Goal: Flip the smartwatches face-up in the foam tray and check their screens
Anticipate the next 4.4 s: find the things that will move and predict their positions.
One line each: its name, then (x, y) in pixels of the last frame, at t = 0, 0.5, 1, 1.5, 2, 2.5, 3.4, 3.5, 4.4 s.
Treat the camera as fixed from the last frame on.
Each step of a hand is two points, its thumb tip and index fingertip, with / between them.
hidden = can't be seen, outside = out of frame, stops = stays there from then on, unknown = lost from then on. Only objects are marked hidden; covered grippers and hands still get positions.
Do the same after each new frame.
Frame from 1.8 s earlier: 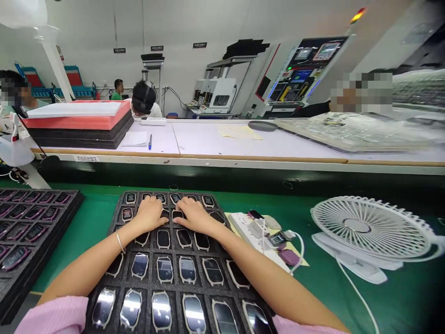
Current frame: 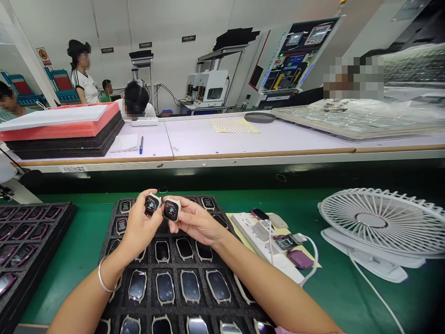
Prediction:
white-cased smartwatch: (152, 204) (152, 205) (153, 205) (153, 205) (153, 204) (153, 205) (158, 201) (160, 201) (163, 204)
white-cased smartwatch: (171, 210) (173, 209) (174, 209) (174, 209) (174, 209) (173, 209) (178, 202) stops
left hand: (161, 206)/(156, 192) (160, 208)/(158, 193) (162, 208)/(158, 193) (162, 208)/(158, 193) (163, 209)/(159, 193) (163, 209)/(159, 193) (157, 195)/(157, 186) (157, 195)/(158, 187) (164, 207)/(163, 193)
right hand: (178, 215)/(164, 201) (180, 213)/(166, 199) (181, 213)/(167, 199) (180, 213)/(167, 200) (181, 214)/(167, 200) (180, 214)/(167, 200) (183, 194)/(173, 192) (183, 195)/(173, 191) (178, 207)/(174, 196)

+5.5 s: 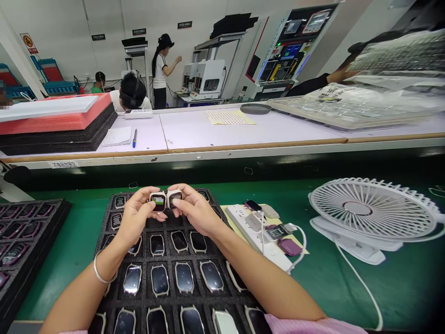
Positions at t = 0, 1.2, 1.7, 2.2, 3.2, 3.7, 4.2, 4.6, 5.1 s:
white-cased smartwatch: (158, 201) (157, 200) (153, 213) (143, 243) (154, 193) (154, 193) (155, 194) (155, 195) (152, 209)
white-cased smartwatch: (175, 199) (174, 199) (184, 227) (221, 267) (175, 192) (174, 193) (174, 194) (174, 194) (198, 209)
right hand: (172, 199)/(169, 191) (172, 204)/(168, 191) (190, 253)/(179, 208) (227, 292)/(199, 229) (180, 186)/(171, 183) (178, 193)/(170, 183) (175, 201)/(170, 184) (174, 203)/(169, 184) unknown

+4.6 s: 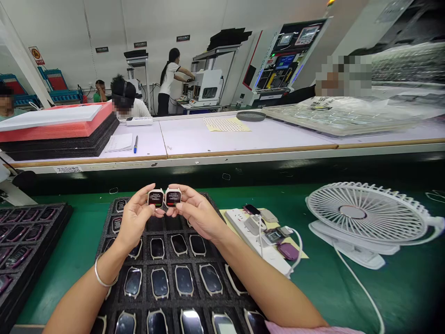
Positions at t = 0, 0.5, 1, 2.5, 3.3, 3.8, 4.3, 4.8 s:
white-cased smartwatch: (156, 198) (152, 210) (145, 237) (152, 171) (140, 102) (141, 101) (140, 110) (147, 179)
white-cased smartwatch: (173, 197) (195, 210) (256, 249) (171, 165) (163, 99) (164, 97) (162, 105) (167, 177)

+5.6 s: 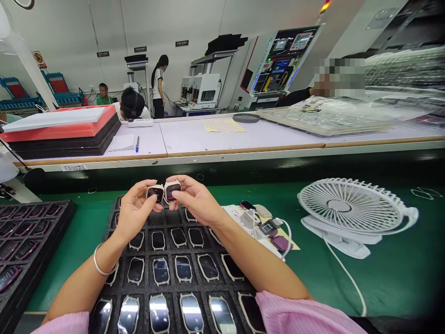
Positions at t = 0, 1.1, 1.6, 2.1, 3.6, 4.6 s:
white-cased smartwatch: (155, 194) (152, 219) (144, 206) (138, 196) hidden (157, 216)
white-cased smartwatch: (172, 191) (188, 197) (181, 192) (176, 189) (174, 216) (174, 216)
white-cased smartwatch: (190, 215) (190, 215) (190, 215) hidden hidden (144, 183)
white-cased smartwatch: (209, 214) (209, 214) (209, 214) hidden hidden (160, 192)
left hand: (159, 195)/(156, 183) (140, 226)/(149, 208) unknown
right hand: (171, 193)/(167, 182) (200, 195)/(182, 187) unknown

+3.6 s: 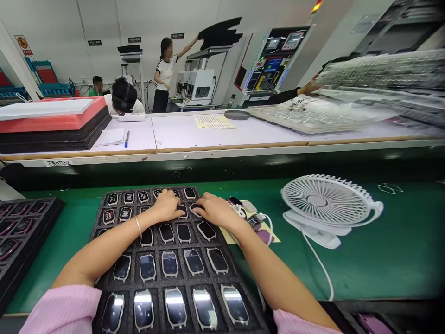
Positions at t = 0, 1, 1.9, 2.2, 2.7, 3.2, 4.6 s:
white-cased smartwatch: hidden (132, 179) (135, 191) (136, 191) stops
white-cased smartwatch: hidden (152, 187) (156, 195) stops
left hand: (184, 213)/(179, 207) (141, 182)/(137, 170) (142, 193)/(138, 183) (143, 194)/(139, 183) (145, 195)/(141, 185) (146, 195)/(142, 185) (149, 195)/(144, 185)
right hand: (195, 208)/(198, 207) (149, 188)/(144, 178) (158, 194)/(149, 183) stops

